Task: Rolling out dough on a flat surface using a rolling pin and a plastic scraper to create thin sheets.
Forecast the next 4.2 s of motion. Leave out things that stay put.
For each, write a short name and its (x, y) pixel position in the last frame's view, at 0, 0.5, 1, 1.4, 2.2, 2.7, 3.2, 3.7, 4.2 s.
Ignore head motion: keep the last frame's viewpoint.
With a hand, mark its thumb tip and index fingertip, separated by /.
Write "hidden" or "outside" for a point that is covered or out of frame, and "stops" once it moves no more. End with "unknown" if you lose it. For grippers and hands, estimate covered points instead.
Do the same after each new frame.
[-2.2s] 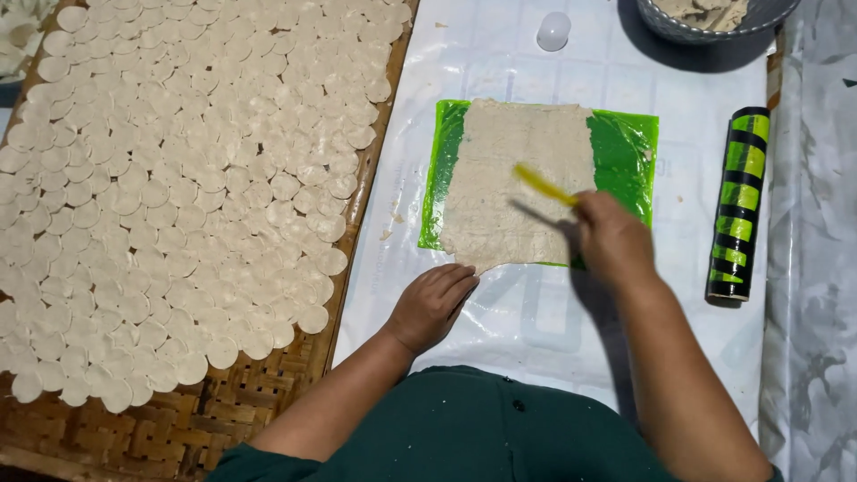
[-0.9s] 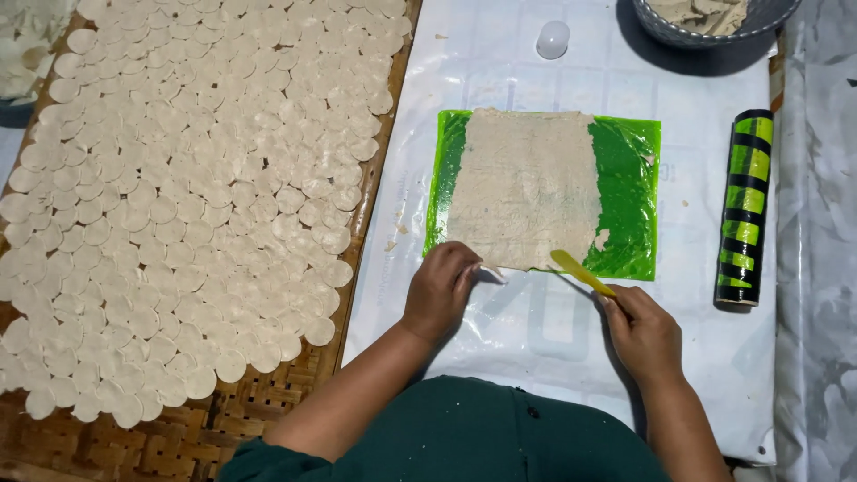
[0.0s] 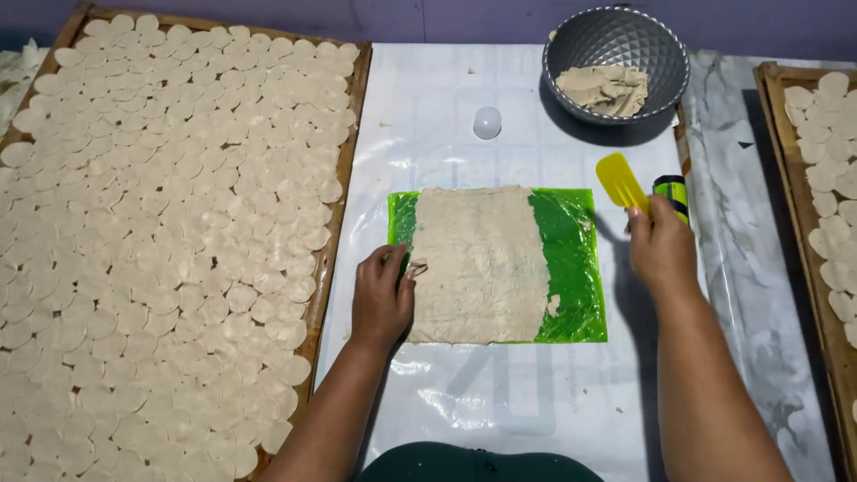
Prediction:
yellow plastic scraper: (635, 204) (650, 70) (630, 76) (605, 83) (605, 98) (592, 141) (423, 254) (441, 270) (618, 253)
scooped lump of dough: hidden hidden hidden hidden (565, 76) (565, 101) (408, 245) (418, 247) hidden
left hand: (411, 278)/(406, 245) (393, 245)/(387, 225) (580, 102)/(558, 90) (575, 112)/(532, 76) (569, 115)/(529, 73) (500, 141)/(500, 127) (404, 248)/(398, 228) (404, 230)/(404, 214) (439, 223)/(417, 190)
right hand: (634, 208)/(640, 214) (656, 79)/(668, 71) (633, 85)/(645, 89) (598, 94)/(605, 113) (581, 87)/(587, 105) (587, 130)/(586, 147) (440, 289)/(435, 248) (454, 288)/(456, 256) (609, 275)/(629, 238)

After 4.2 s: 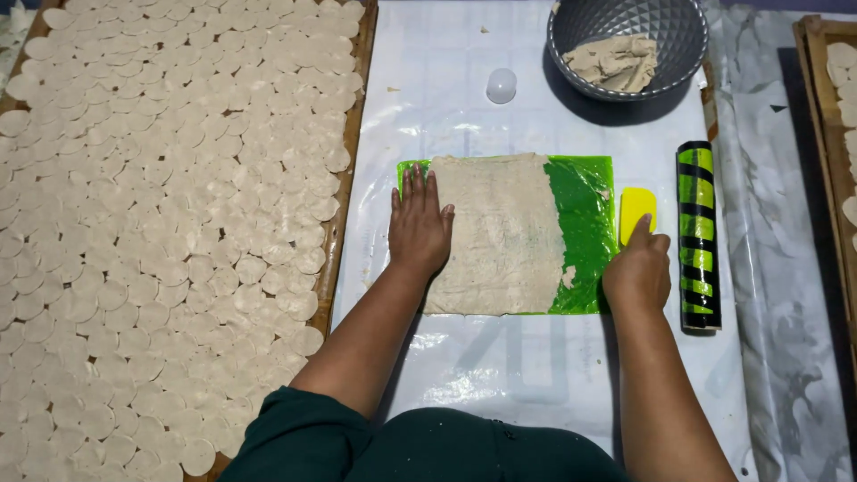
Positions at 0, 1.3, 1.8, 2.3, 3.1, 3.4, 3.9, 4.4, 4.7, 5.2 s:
green and black striped rolling pin: (698, 237) (462, 246) (458, 209) (459, 192) (455, 234) (457, 249) (455, 212) (457, 217) (454, 240) (452, 216)
left hand: (451, 206)/(428, 172) (413, 226)/(400, 194) (414, 170)/(401, 141) (412, 138)/(391, 108) (413, 223)/(396, 190) (413, 257)/(401, 221) (410, 184)/(397, 153) (413, 194)/(396, 160) (411, 249)/(396, 209) (410, 192)/(394, 165)
right hand: (627, 256)/(649, 218) (459, 267)/(465, 222) (455, 192)/(463, 167) (457, 145)/(476, 112) (455, 233)/(481, 192) (459, 274)/(484, 224) (453, 195)/(471, 161) (454, 206)/(475, 167) (453, 266)/(479, 214) (451, 209)/(473, 169)

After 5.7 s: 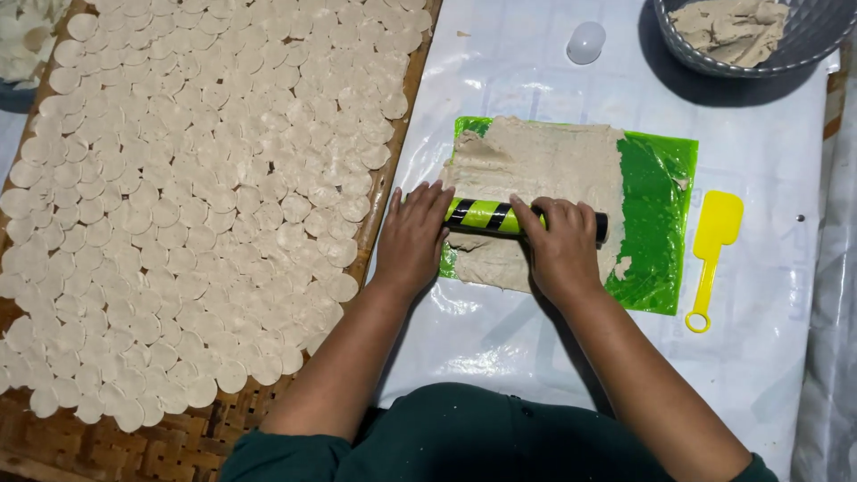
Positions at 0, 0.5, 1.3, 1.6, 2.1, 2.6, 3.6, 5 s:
green and black striped rolling pin: (508, 218) (512, 218) (523, 177) (508, 213) (507, 234) (504, 251) (503, 271) (516, 212)
left hand: (446, 229)/(448, 189) (458, 195)/(449, 158) (467, 100)/(434, 61) (464, 125)/(427, 85) (452, 190)/(444, 148) (449, 214)/(438, 177) (448, 232)/(440, 183) (475, 146)/(457, 106)
right hand: (530, 239)/(515, 200) (511, 216)/(538, 172) (547, 205)/(557, 166) (520, 238)/(541, 199) (539, 216)/(558, 184) (529, 241)/(558, 201) (536, 239)/(551, 202) (545, 160)/(565, 120)

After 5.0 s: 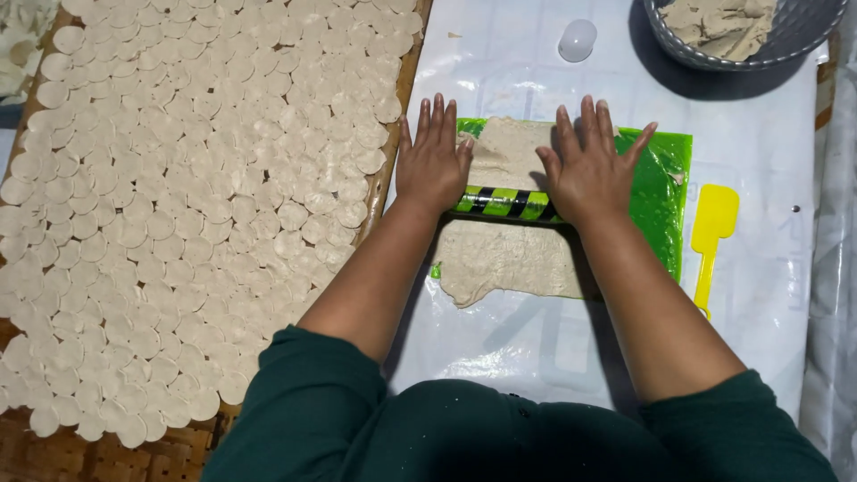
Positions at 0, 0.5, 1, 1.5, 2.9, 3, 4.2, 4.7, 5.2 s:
green and black striped rolling pin: (513, 205) (506, 240) (502, 241) (511, 196) (489, 266) (488, 275) (492, 199) (499, 158) (488, 207)
left hand: (470, 140)/(450, 101) (463, 213)/(444, 167) (459, 217)/(445, 174) (466, 130)/(439, 88) (431, 219)/(423, 177) (431, 233)/(424, 188) (453, 171)/(436, 131) (453, 100)/(434, 59) (432, 195)/(417, 152)
right hand: (540, 152)/(559, 111) (534, 220)/(558, 180) (527, 232)/(563, 187) (534, 133)/(557, 96) (525, 235)/(532, 201) (520, 251)/(530, 214) (516, 187)/(544, 144) (523, 102)/(543, 61) (506, 221)/(534, 175)

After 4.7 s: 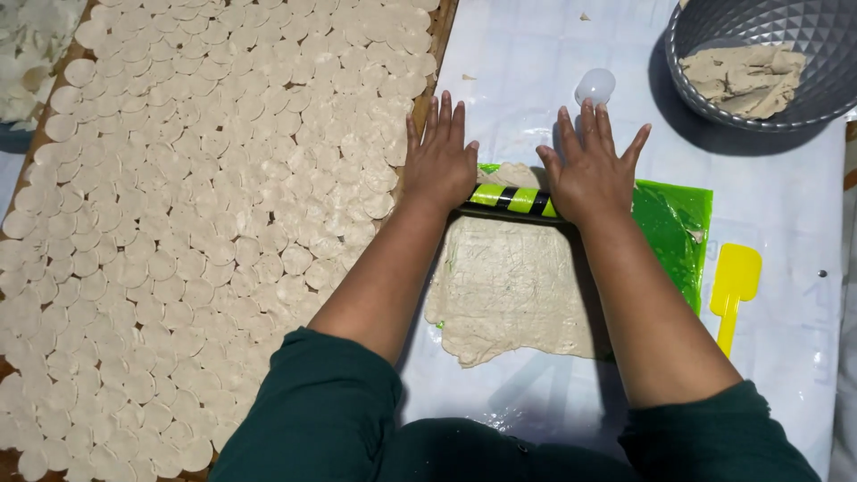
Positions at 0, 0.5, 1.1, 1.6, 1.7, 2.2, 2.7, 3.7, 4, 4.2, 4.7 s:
green and black striped rolling pin: (517, 202) (505, 253) (514, 180) (511, 184) (511, 188) (513, 181) (507, 158) (523, 168) (516, 199) (516, 213) (520, 174)
left hand: (474, 145)/(457, 105) (450, 237)/(437, 194) (473, 137)/(465, 106) (472, 138)/(459, 95) (475, 146)/(459, 103) (474, 131)/(461, 93) (426, 121)/(415, 79) (478, 125)/(467, 87) (478, 178)/(461, 136) (477, 211)/(460, 166) (486, 134)/(466, 98)
right hand: (543, 150)/(564, 112) (523, 266)/(552, 222) (543, 143)/(549, 110) (533, 144)/(542, 107) (529, 157)/(542, 117) (509, 198)/(545, 144) (542, 194)/(545, 155) (549, 121)/(563, 90) (537, 187)/(561, 143) (529, 225)/(568, 174) (540, 141)/(559, 107)

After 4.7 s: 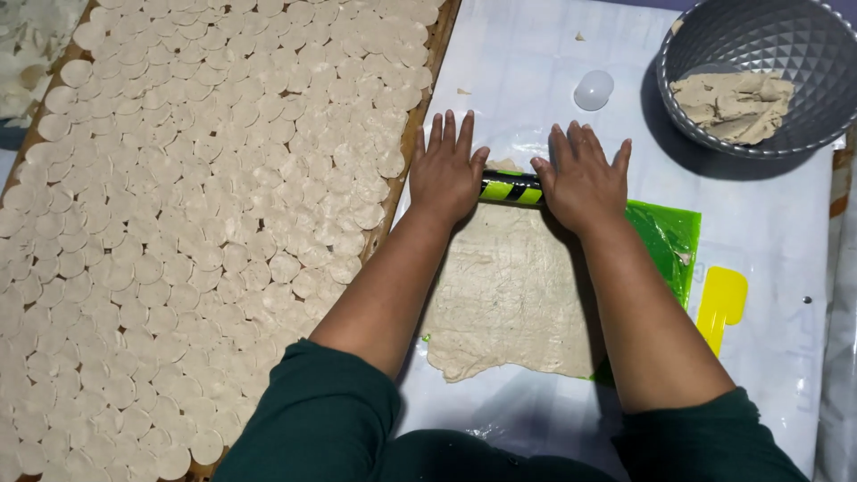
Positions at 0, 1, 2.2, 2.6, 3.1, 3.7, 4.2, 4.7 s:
yellow plastic scraper: (719, 309) (719, 309) (719, 309) (711, 321) (671, 321) (490, 367) (620, 395) (676, 424)
green and black striped rolling pin: (518, 189) (513, 209) (617, 261) (629, 288) stops
left hand: (485, 149)/(467, 112) (482, 203)/(469, 160) (455, 374)/(460, 350) (455, 385)/(463, 366) (454, 386)/(465, 370) (453, 386)/(463, 375) (463, 391)/(461, 378) (454, 381)/(459, 367)
right hand: (538, 157)/(558, 125) (524, 219)/(562, 171) (616, 316)/(652, 294) (700, 330)/(731, 319) (673, 330)/(674, 323) (481, 356)/(480, 347) (619, 386)/(616, 375) (669, 418)/(670, 408)

